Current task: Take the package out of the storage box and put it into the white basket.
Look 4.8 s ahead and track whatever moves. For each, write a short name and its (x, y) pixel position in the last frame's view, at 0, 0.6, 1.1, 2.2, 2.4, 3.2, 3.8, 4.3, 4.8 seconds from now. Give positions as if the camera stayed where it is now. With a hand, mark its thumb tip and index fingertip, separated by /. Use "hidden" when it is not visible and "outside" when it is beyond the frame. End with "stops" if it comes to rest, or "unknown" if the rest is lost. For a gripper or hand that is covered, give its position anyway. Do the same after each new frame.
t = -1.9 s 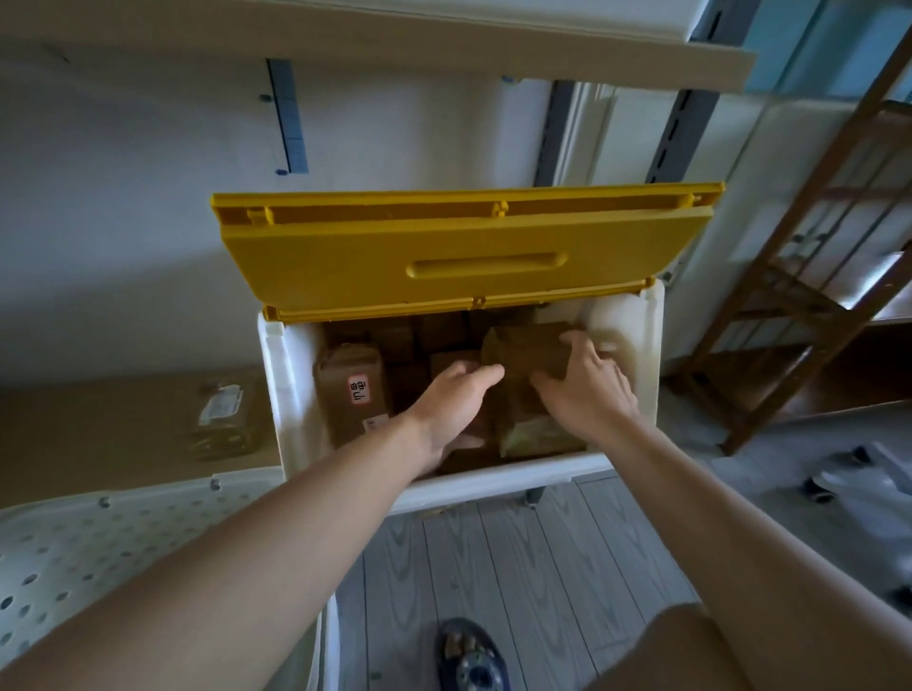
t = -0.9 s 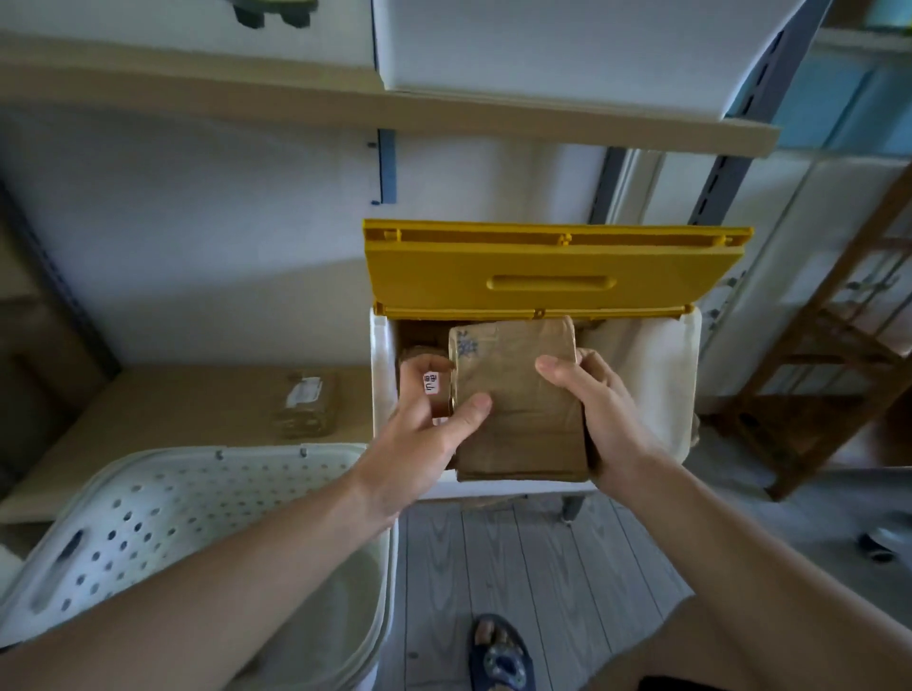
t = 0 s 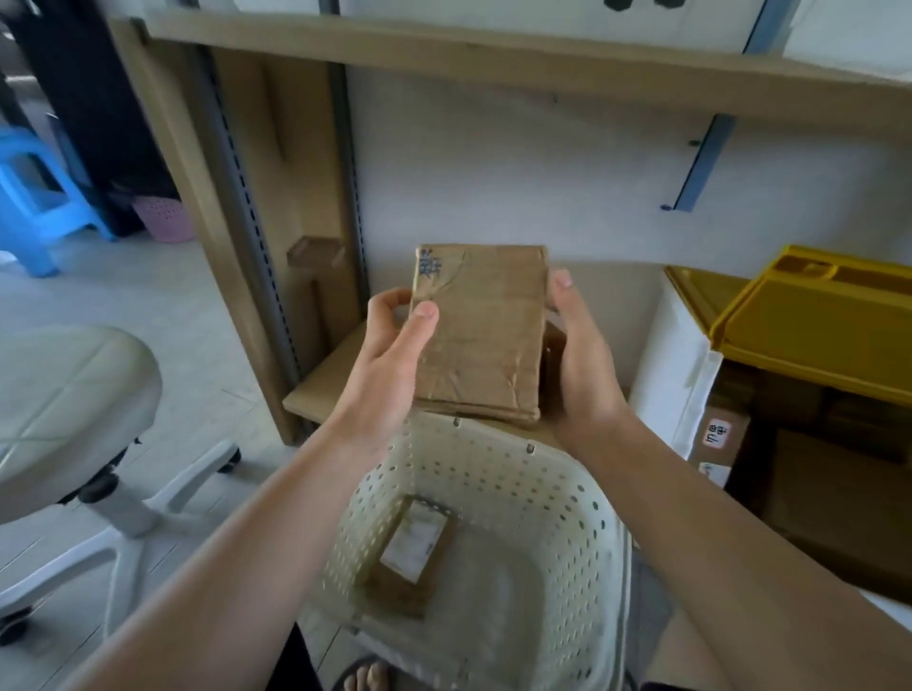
small brown taped package with torn white label: (479, 331) (464, 318) (488, 326) (474, 333) (492, 335) (509, 315) (503, 311) (531, 295) (504, 304)
left hand: (426, 302)/(429, 306) (486, 303)/(403, 263) (477, 301)/(480, 287) (471, 351)/(442, 286) (474, 389)/(425, 275) (471, 351)/(442, 262) (479, 345)/(438, 259) (477, 364)/(436, 260) (463, 355)/(428, 268)
right hand: (544, 268)/(517, 300) (527, 315)/(504, 289) (528, 310)/(506, 309) (487, 363)/(515, 327) (510, 354)/(523, 310) (526, 336)/(541, 296) (550, 324)/(550, 286) (583, 319)/(594, 299) (553, 311)/(553, 308)

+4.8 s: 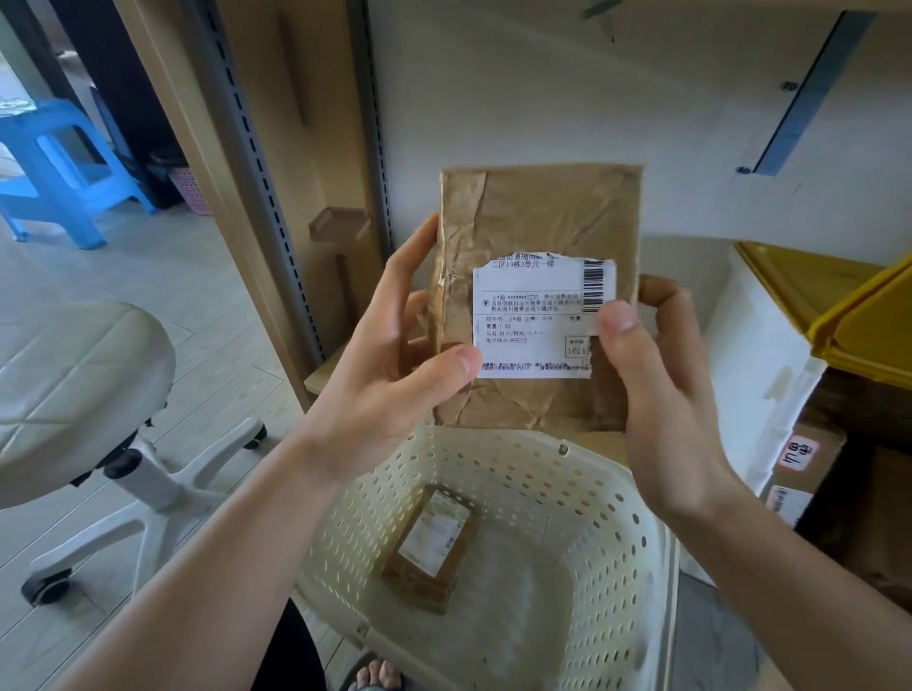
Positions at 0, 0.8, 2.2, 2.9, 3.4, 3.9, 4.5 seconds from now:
small brown taped package with torn white label: (537, 296) (471, 494) (506, 550) (501, 566) stops
left hand: (484, 357)/(445, 244) (451, 488)/(437, 504) (498, 548)/(470, 536) (484, 515)/(479, 517) (487, 435)/(503, 424) (568, 419)/(592, 420) (780, 436)/(815, 449)
right hand: (605, 304)/(602, 298) (487, 473)/(509, 470) (530, 553)/(539, 553) (486, 523)/(493, 523) (522, 458)/(508, 435) (604, 409)/(595, 391) (862, 467)/(853, 451)

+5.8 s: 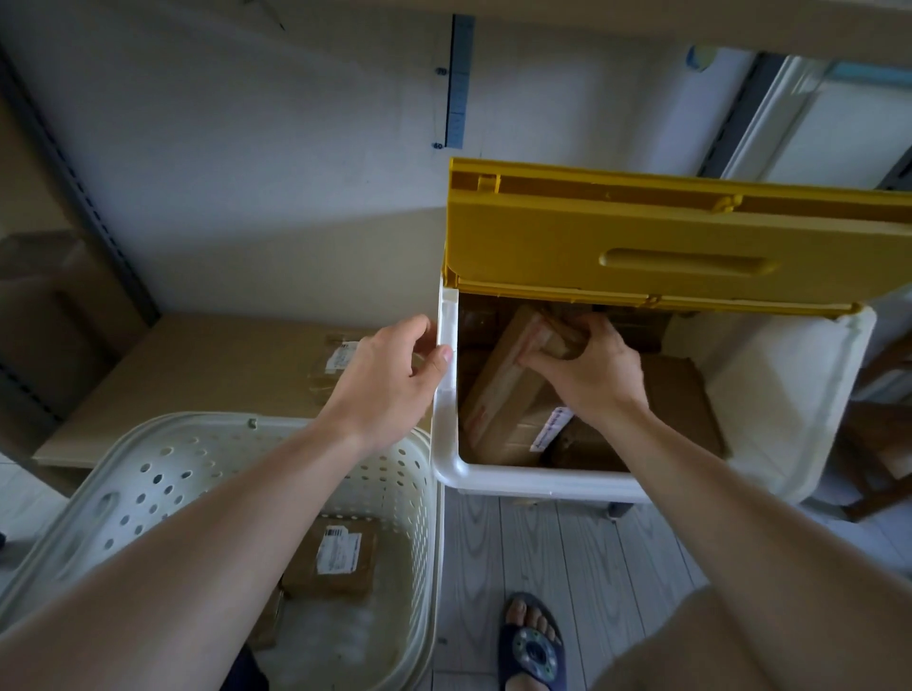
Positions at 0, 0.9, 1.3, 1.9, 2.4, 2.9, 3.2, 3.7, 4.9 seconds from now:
oblong cardboard package with red-and-white tape: (520, 388) (472, 417) (285, 343) (190, 328) (168, 337) (190, 360) (172, 343) (166, 327) (194, 323)
left hand: (447, 341)/(438, 361) (345, 334)/(377, 350) (14, 299)/(150, 302) (24, 330)/(54, 315) (52, 339)/(72, 314) (67, 336)/(140, 313) (70, 367)/(122, 316) (5, 326)/(31, 293) (32, 345)/(40, 346)
right hand: (523, 349)/(564, 319) (572, 379)/(536, 362) (379, 331)/(364, 312) (275, 291)/(272, 293) (217, 314)/(186, 320) (234, 337)/(224, 336) (193, 318)/(272, 294) (281, 282)/(268, 293) (292, 286)/(297, 286)

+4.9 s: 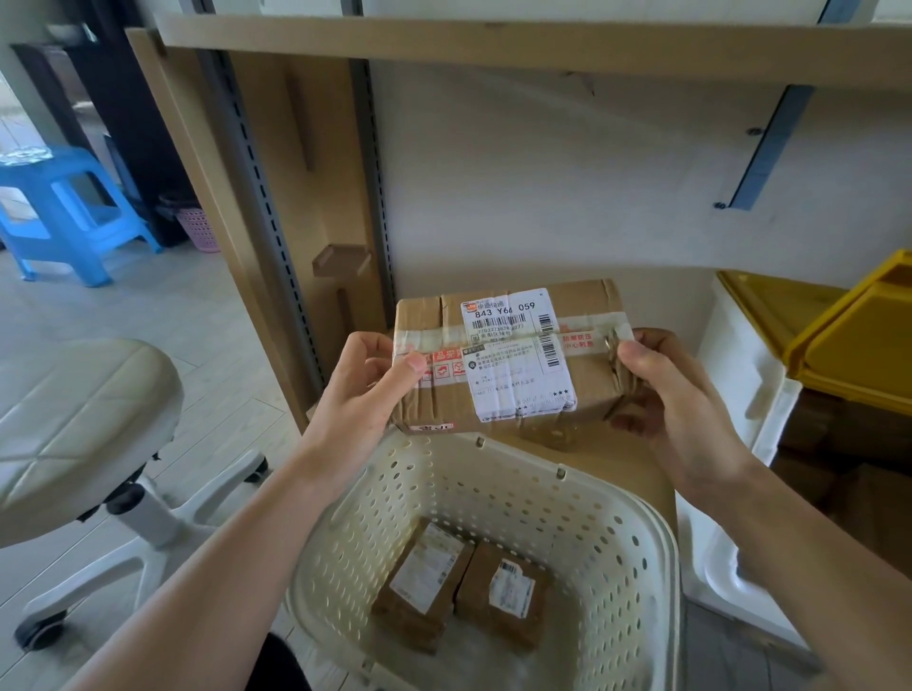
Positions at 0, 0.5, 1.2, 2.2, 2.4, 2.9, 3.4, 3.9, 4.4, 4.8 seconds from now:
oblong cardboard package with red-and-white tape: (510, 356) (509, 330) (507, 317) (458, 492) (454, 508) (493, 644) (489, 673) stops
left hand: (418, 354)/(409, 352) (403, 328)/(390, 294) (351, 322)/(350, 272) (399, 469)/(389, 449) (414, 475)/(405, 456) (474, 602)/(455, 608) (461, 654)/(448, 635) (451, 661)/(452, 636) (449, 636)/(451, 628) (466, 598)/(464, 577)
right hand: (624, 345)/(608, 341) (631, 353)/(617, 325) (662, 356)/(640, 302) (504, 535)/(525, 437) (488, 596)/(502, 449) (546, 636)/(544, 584) outside/(533, 639) outside/(522, 655) (525, 680)/(531, 653) (523, 622)/(518, 622)

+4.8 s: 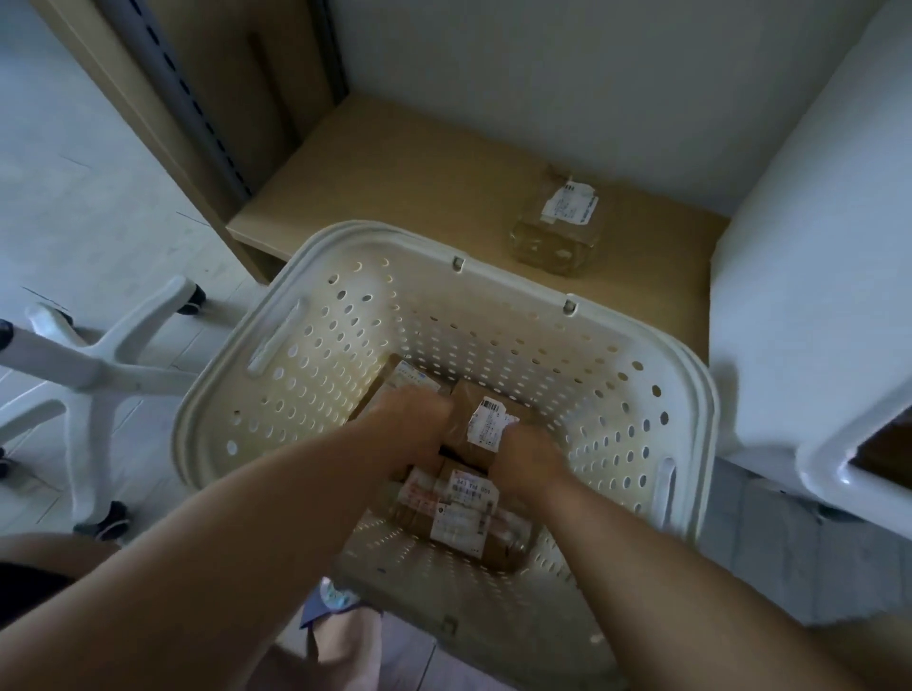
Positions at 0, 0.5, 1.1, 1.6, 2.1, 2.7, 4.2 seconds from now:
left hand: (440, 441)/(439, 420) (473, 384)/(490, 354) (743, 320)/(831, 248) outside outside outside unknown
right hand: (504, 463)/(498, 462) (558, 370)/(508, 313) (878, 337)/outside outside outside outside unknown

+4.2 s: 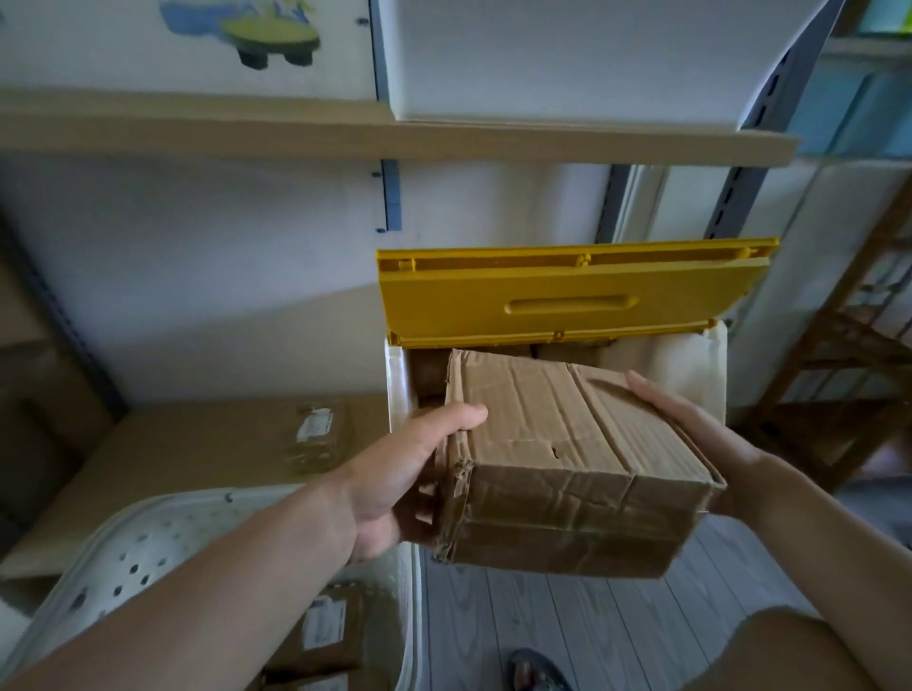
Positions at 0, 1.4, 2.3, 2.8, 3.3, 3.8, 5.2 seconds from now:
large cardboard package with white-and-blue label: (570, 463) (83, 373) (152, 379) (132, 393) (125, 379) (170, 362) (139, 375)
left hand: (501, 421)/(498, 449) outside (74, 361)/(131, 361) outside/(24, 387) outside/(8, 379) (120, 453)/(61, 411) (53, 390)/(25, 342)
right hand: (622, 378)/(594, 421) (189, 323)/(149, 352) (194, 389)/(173, 408) (255, 334)/(227, 342) (240, 380)/(201, 384) (311, 313)/(227, 337) (190, 349)/(203, 349)

